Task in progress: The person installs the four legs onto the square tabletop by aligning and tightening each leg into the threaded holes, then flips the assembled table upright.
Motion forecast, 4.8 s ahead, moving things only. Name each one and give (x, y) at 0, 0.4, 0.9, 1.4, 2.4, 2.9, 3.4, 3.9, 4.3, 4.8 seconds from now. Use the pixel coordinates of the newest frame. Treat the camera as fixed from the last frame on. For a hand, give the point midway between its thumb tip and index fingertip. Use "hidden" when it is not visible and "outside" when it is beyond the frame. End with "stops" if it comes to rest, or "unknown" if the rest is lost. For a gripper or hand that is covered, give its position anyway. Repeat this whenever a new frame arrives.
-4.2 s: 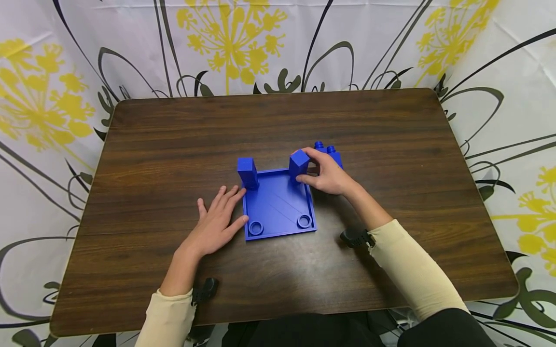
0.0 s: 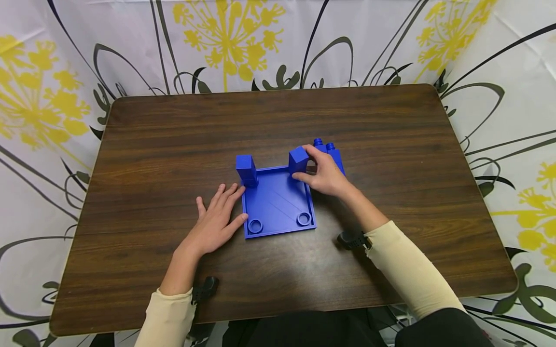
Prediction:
right hand: (283, 165) (282, 166) (283, 165) (283, 164) (283, 164) (283, 166) (302, 162) (323, 172) (331, 174) (333, 171)

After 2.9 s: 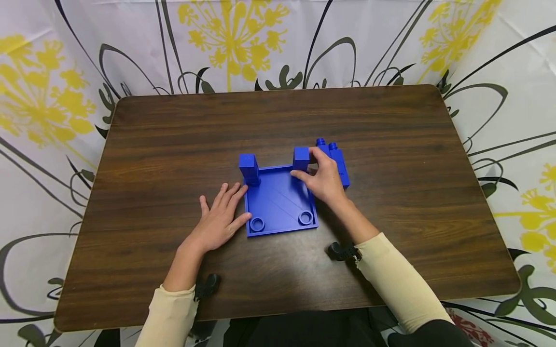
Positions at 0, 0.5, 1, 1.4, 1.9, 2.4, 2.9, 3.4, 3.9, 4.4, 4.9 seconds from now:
blue square table leg: (341, 165) (341, 165) (341, 165) (341, 166) (345, 164) (357, 161) (380, 151) (326, 167) (262, 208) (253, 217) (252, 217)
right hand: (286, 165) (305, 161) (326, 172) (333, 174) (336, 171) (347, 163) (367, 148) (311, 165) (248, 209) (238, 216) (238, 213)

